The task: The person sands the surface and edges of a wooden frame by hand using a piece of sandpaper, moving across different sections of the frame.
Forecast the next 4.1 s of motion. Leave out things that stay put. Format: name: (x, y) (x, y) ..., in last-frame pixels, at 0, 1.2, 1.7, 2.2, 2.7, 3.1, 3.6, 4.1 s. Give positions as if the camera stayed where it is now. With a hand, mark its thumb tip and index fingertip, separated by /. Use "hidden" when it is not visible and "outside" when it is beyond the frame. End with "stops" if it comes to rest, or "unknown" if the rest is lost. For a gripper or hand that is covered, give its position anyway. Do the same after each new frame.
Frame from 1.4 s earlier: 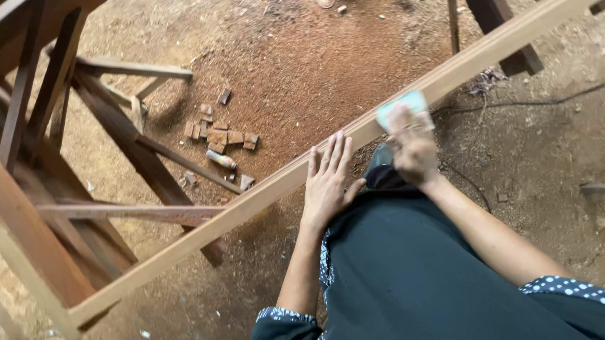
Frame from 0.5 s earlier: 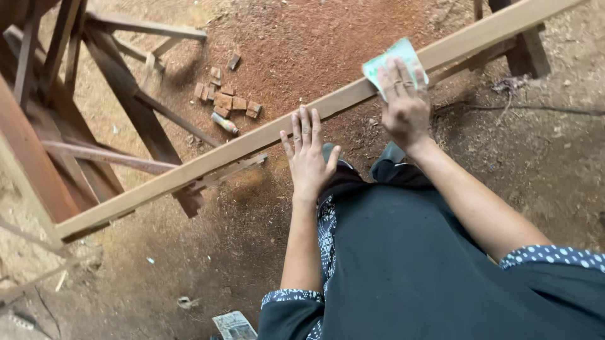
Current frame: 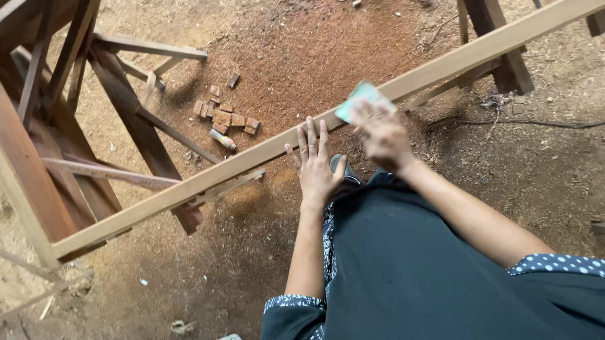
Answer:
light green sandpaper: (365, 104) (350, 108) (404, 83) (370, 104) (398, 93) (427, 65) (479, 37) (448, 56)
left hand: (346, 157)/(320, 123) (333, 153)/(312, 117) (348, 148)/(326, 110) (355, 148)/(335, 110) (371, 133)/(355, 100) (386, 105)/(375, 80) (417, 96)/(405, 68) (411, 96)/(403, 69)
right hand: (359, 128)/(351, 112) (359, 130)/(338, 112) (391, 109)/(390, 84) (371, 128)/(357, 110) (391, 115)/(380, 102) (418, 88)/(414, 68) (460, 71)/(460, 53) (446, 81)/(438, 58)

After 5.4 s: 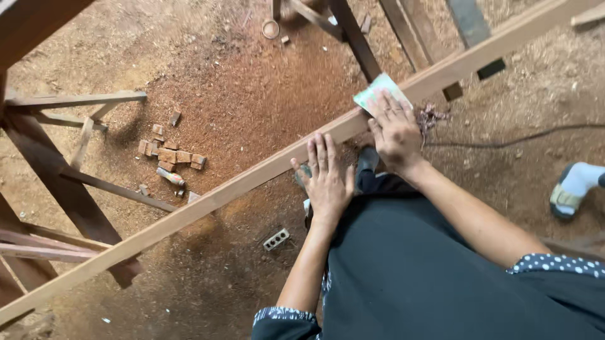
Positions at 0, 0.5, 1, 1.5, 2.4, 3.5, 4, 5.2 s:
light green sandpaper: (382, 98) (375, 103) (402, 88) (416, 90) (452, 71) (465, 60) (535, 16) outside
left hand: (352, 167)/(326, 137) (351, 157)/(331, 127) (355, 160)/(340, 126) (352, 166)/(331, 129) (414, 135)/(387, 103) (443, 120)/(418, 80) (476, 98)/(452, 61) (493, 86)/(484, 36)
right hand: (365, 120)/(367, 100) (371, 128)/(369, 108) (397, 107)/(394, 92) (393, 111)/(395, 90) (446, 98)/(443, 76) (460, 83)/(453, 66) (517, 50)/(520, 25) (586, 10)/outside

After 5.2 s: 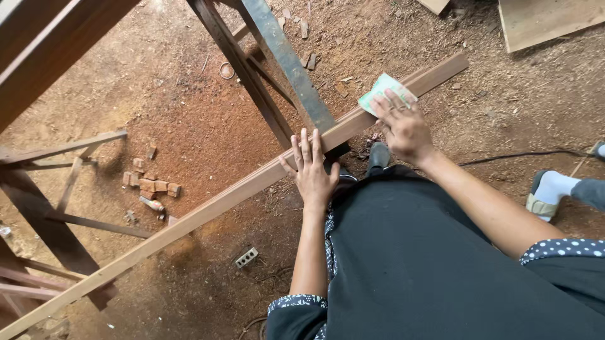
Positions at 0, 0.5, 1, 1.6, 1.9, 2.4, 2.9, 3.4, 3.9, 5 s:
light green sandpaper: (387, 97) (424, 73) (435, 63) (393, 87) (377, 102) (415, 82) (433, 66) (393, 95) (357, 109) (309, 131)
left hand: (337, 165)/(315, 131) (344, 161)/(317, 127) (346, 160)/(319, 125) (342, 163)/(321, 126) (346, 156)/(322, 124) (366, 146)/(348, 111) (387, 137)/(368, 99) (364, 152)/(341, 119) (321, 178)/(295, 151) (273, 200)/(237, 177)
right hand: (385, 116)/(375, 105) (409, 96)/(403, 86) (419, 87)/(415, 70) (396, 106)/(385, 90) (375, 121)/(372, 105) (406, 105)/(406, 86) (418, 94)/(420, 73) (391, 115)/(388, 94) (348, 136)/(348, 118) (304, 154)/(301, 134)

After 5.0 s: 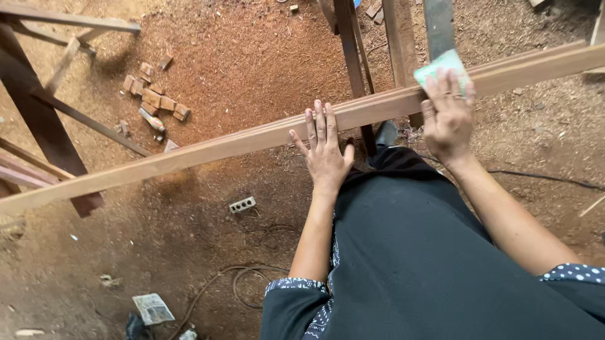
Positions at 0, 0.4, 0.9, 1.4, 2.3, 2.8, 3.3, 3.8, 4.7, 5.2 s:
light green sandpaper: (442, 75) (415, 90) (364, 102) (379, 98) (282, 123) (259, 134) (261, 123) (225, 135) (211, 141) (179, 144)
left hand: (349, 147)/(326, 106) (329, 158)/(309, 120) (325, 154)/(303, 116) (303, 157)/(274, 124) (240, 172)/(213, 138) (222, 171)/(185, 140) (230, 170)/(192, 135) (212, 172)/(174, 142) (181, 183)/(154, 155) (181, 182)/(141, 155)
right hand: (421, 101)/(428, 76) (389, 113)/(398, 92) (362, 131)/(359, 111) (370, 121)/(370, 102) (271, 146)/(271, 130) (261, 156)/(253, 134) (259, 149)/(252, 128) (229, 158)/(222, 139) (208, 162)/(203, 143) (183, 168)/(174, 150)

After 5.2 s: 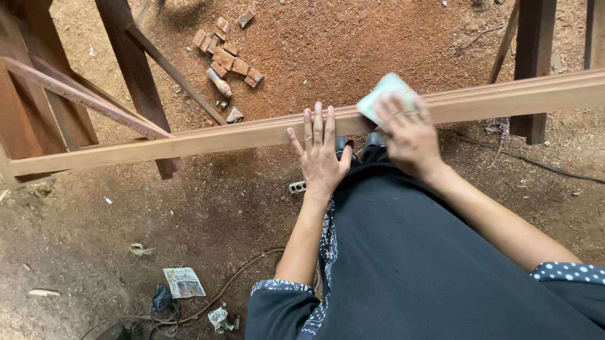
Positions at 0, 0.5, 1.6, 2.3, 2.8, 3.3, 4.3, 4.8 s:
light green sandpaper: (389, 100) (372, 103) (341, 105) (328, 112) (267, 124) (255, 127) (202, 131) (198, 126)
left hand: (352, 149)/(330, 109) (342, 152)/(319, 112) (286, 160)/(264, 119) (273, 160)/(250, 123) (238, 167)/(217, 130) (208, 159)/(190, 132) (191, 164)/(161, 133) (168, 171)/(146, 138)
right hand: (381, 131)/(378, 107) (364, 133)/(361, 107) (324, 126)/(324, 106) (313, 135)/(314, 114) (259, 146)/(258, 126) (250, 146)/(249, 128) (206, 158)/(198, 137) (192, 142)/(187, 126)

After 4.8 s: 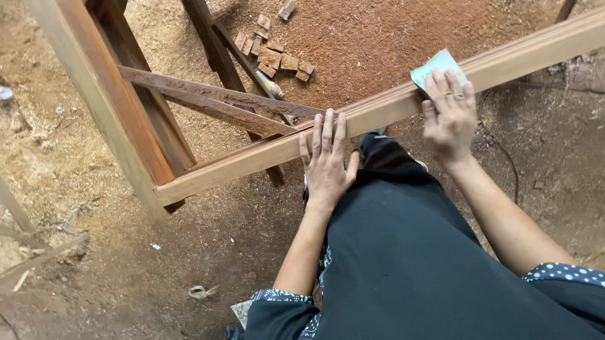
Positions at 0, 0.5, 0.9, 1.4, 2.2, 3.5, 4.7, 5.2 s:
light green sandpaper: (439, 76) (394, 112) (403, 110) (403, 88) (315, 133) (300, 134) (281, 138) (209, 177)
left hand: (357, 156)/(342, 117) (359, 152)/(342, 113) (359, 155)/(346, 115) (357, 150)/(340, 110) (308, 174)/(276, 143) (269, 189)/(237, 160) (247, 197)/(216, 168) (198, 210)/(165, 181)
right hand: (418, 102)/(416, 81) (383, 139)/(381, 119) (393, 139)/(390, 119) (389, 119)/(389, 96) (323, 163)/(311, 143) (294, 159)/(290, 136) (277, 161)/(272, 140) (220, 205)/(208, 185)

